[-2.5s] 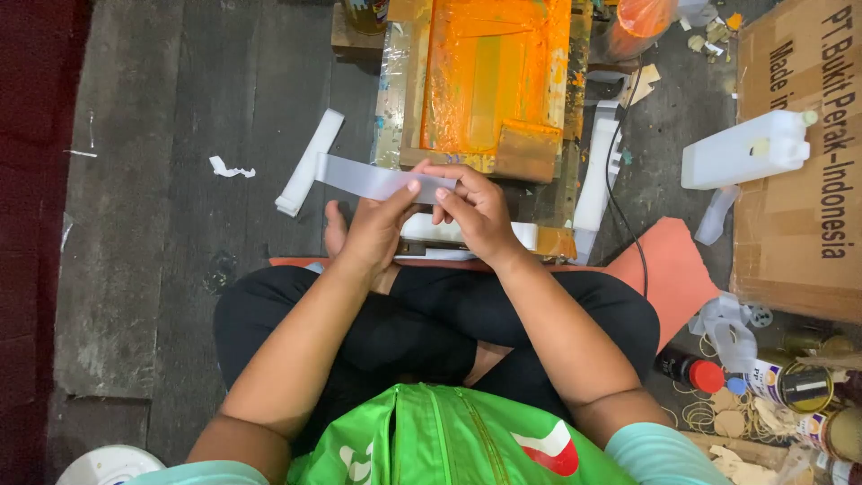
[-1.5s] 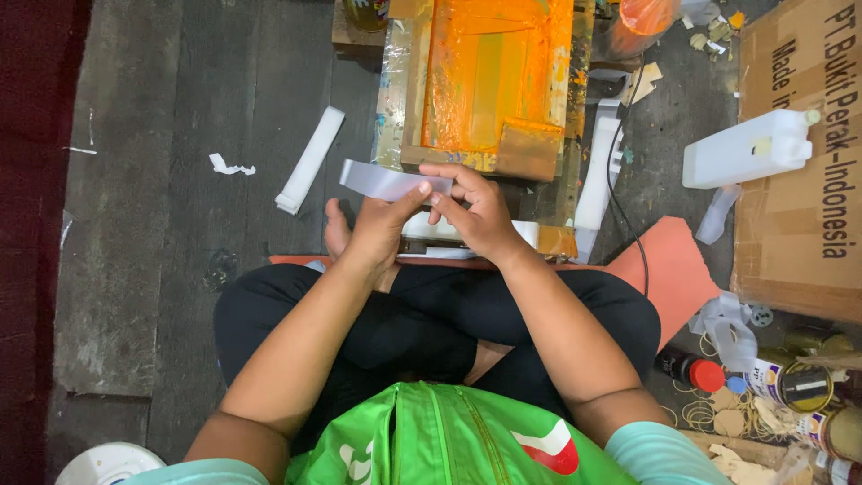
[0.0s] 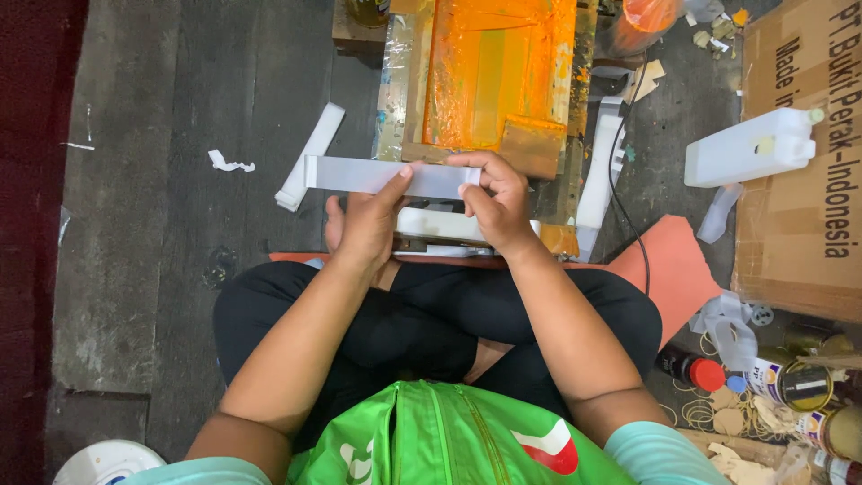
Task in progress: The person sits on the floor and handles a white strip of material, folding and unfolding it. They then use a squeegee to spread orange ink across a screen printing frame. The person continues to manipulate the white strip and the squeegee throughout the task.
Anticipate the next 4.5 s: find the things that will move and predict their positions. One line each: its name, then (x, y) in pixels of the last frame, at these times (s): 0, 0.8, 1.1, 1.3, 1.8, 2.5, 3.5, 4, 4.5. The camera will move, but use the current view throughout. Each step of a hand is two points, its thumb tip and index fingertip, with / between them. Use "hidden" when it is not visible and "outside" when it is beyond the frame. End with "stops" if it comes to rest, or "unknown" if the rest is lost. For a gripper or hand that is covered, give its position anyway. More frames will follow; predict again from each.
translucent white strip: (391, 178) (436, 162) (439, 163) (444, 162) (438, 155) (356, 161) (300, 131) (308, 144) (311, 147)
left hand: (419, 168)/(402, 161) (364, 149)/(372, 142) (366, 150)/(373, 143) (361, 151)/(363, 146) (349, 143)/(357, 143) (262, 142)/(262, 133) (264, 168)/(282, 166) (278, 185)/(277, 174) (287, 196)/(280, 182)
right hand: (465, 187)/(449, 160) (512, 163)/(511, 130) (514, 163)/(514, 130) (518, 161)/(520, 132) (515, 157)/(523, 124) (430, 178)/(436, 136) (331, 82)/(318, 74) (337, 113)/(330, 106) (344, 123)/(344, 122)

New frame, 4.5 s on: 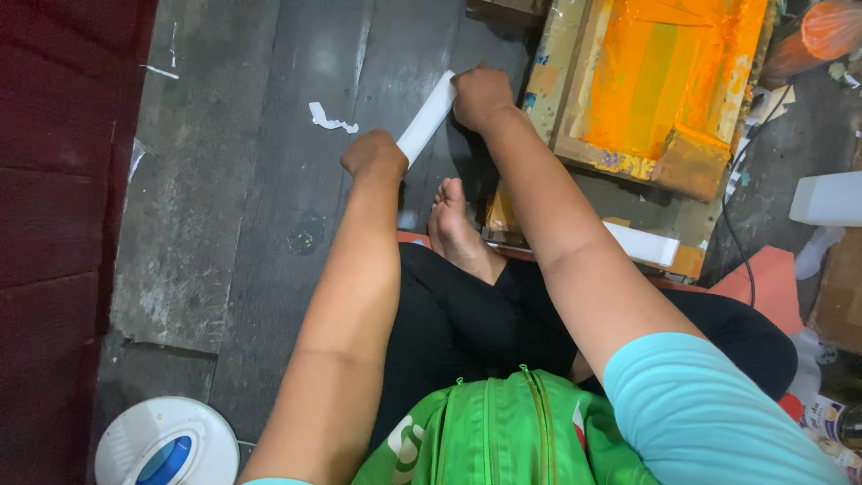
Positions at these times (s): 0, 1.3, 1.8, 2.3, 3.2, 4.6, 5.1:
translucent white strip: (426, 121) (425, 127) (425, 128) (427, 128) (429, 123) (459, 154) (459, 154)
left hand: (395, 173)/(385, 155) (407, 178)/(385, 150) (405, 174)/(383, 143) (413, 175)/(393, 145) (418, 171)/(390, 135) (586, 262)/(606, 195) (562, 254)/(569, 210)
right hand: (465, 100)/(461, 98) (458, 109)/(444, 87) (460, 111)/(443, 87) (458, 110)/(441, 86) (450, 111)/(435, 67) (648, 282)/(654, 224) (631, 279)/(637, 235)

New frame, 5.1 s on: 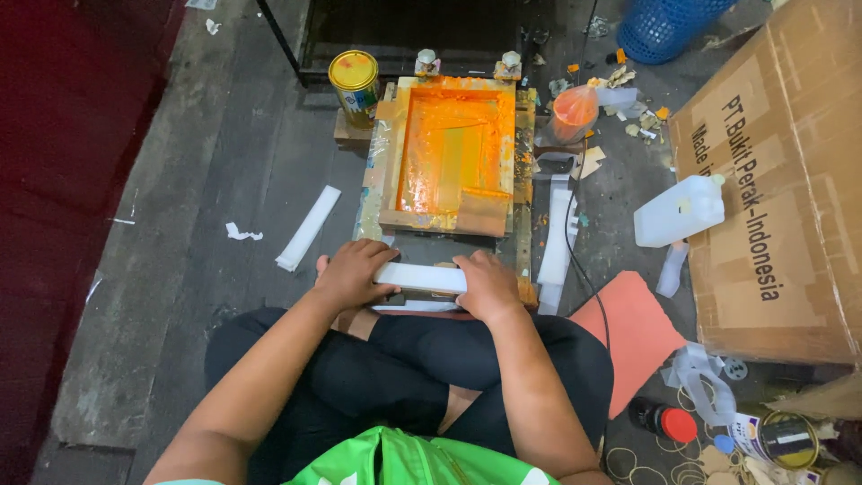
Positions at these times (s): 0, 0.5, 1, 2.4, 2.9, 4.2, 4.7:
translucent white strip: (423, 278) (423, 278) (423, 278) (421, 278) (421, 278) (419, 260) (416, 236)
left hand: (397, 290)/(396, 255) (396, 289)/(392, 263) (398, 290)/(392, 264) (395, 290)/(394, 262) (396, 291)/(394, 261) (393, 269)/(389, 242) (382, 233)/(377, 211)
right hand: (458, 301)/(457, 265) (465, 295)/(460, 271) (468, 293)/(464, 275) (465, 293)/(464, 275) (464, 293)/(464, 274) (463, 274)/(460, 248) (460, 251)/(456, 228)

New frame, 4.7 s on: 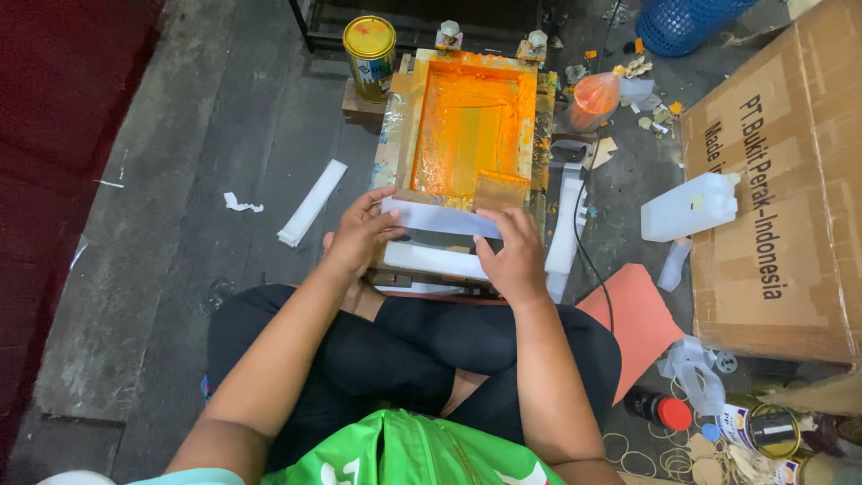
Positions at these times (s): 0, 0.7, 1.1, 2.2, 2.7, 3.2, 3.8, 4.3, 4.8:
translucent white strip: (440, 218) (444, 206) (447, 207) (481, 237) (480, 238) (485, 241) (497, 247) stops
left hand: (399, 212)/(393, 190) (386, 199)/(385, 196) (389, 202)/(388, 199) (418, 221)/(416, 220) (418, 221)/(414, 220) (423, 226)/(420, 224) (435, 231)/(434, 230) (428, 229)/(425, 231) (424, 228)/(422, 230)
right hand: (480, 236)/(479, 212) (493, 225)/(504, 202) (501, 218)/(511, 200) (449, 219)/(453, 208) (449, 221)/(453, 209) (437, 223)/(442, 208) (434, 229)/(429, 220) (438, 226)/(433, 214) (442, 226)/(438, 213)

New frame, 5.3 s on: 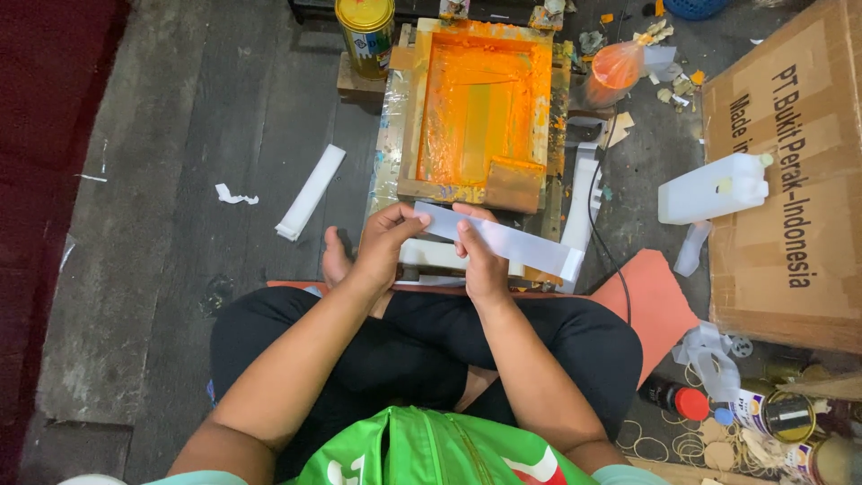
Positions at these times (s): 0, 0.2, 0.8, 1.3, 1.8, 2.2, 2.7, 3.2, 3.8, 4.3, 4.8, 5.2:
translucent white strip: (498, 238) (497, 238) (480, 230) (468, 221) (456, 217) (440, 209) (423, 201) (409, 201) (393, 215) (391, 213) (400, 213) (410, 210)
left hand: (428, 217)/(424, 221) (427, 217)/(422, 219) (414, 211)/(405, 217) (397, 202)/(394, 209) (385, 198)/(385, 206) (374, 192)/(375, 198) (359, 185)/(359, 192) (415, 201)/(419, 206) (436, 218)/(436, 188) (438, 220)/(439, 211) (437, 215)/(442, 210) (427, 208)/(424, 196)
right hand: (464, 222)/(458, 206) (465, 221)/(458, 204) (466, 221)/(460, 204) (473, 218)/(467, 200) (476, 216)/(469, 201) (480, 216)/(473, 197) (486, 215)/(479, 197) (475, 217)/(470, 200) (457, 225)/(450, 208) (453, 228)/(446, 211) (465, 222)/(460, 207) (474, 219)/(471, 203)

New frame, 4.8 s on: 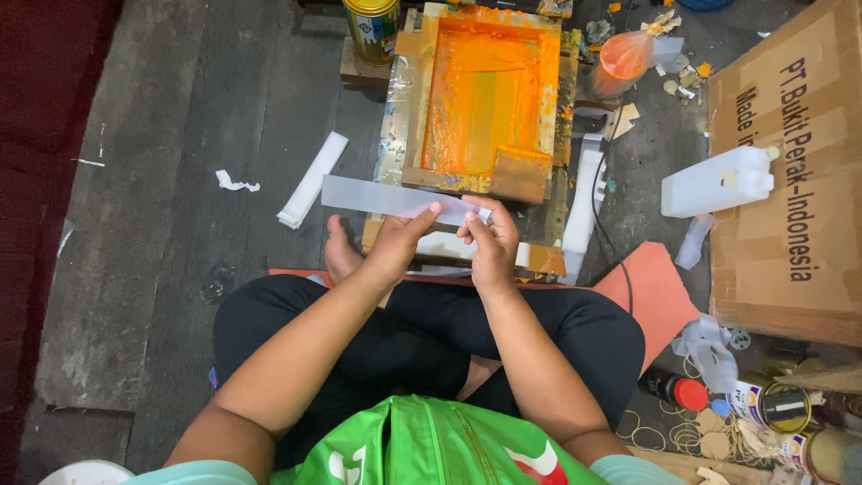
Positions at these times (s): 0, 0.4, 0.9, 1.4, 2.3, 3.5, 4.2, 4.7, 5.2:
translucent white strip: (405, 202) (415, 200) (445, 194) (444, 201) (454, 197) (496, 206) (507, 226) stops
left hand: (443, 204)/(447, 200) (433, 197)/(429, 186) (382, 175)/(393, 179) (377, 186)/(374, 181) (378, 211)/(380, 189) (408, 206)/(417, 187) (442, 226)/(446, 208) (440, 222)/(442, 207) (433, 212)/(433, 201)
right hand: (471, 213)/(466, 197) (480, 209)/(477, 193) (506, 205)/(504, 189) (500, 214)/(501, 198) (527, 210)/(521, 201) (486, 209)/(486, 178) (450, 219)/(445, 200) stops

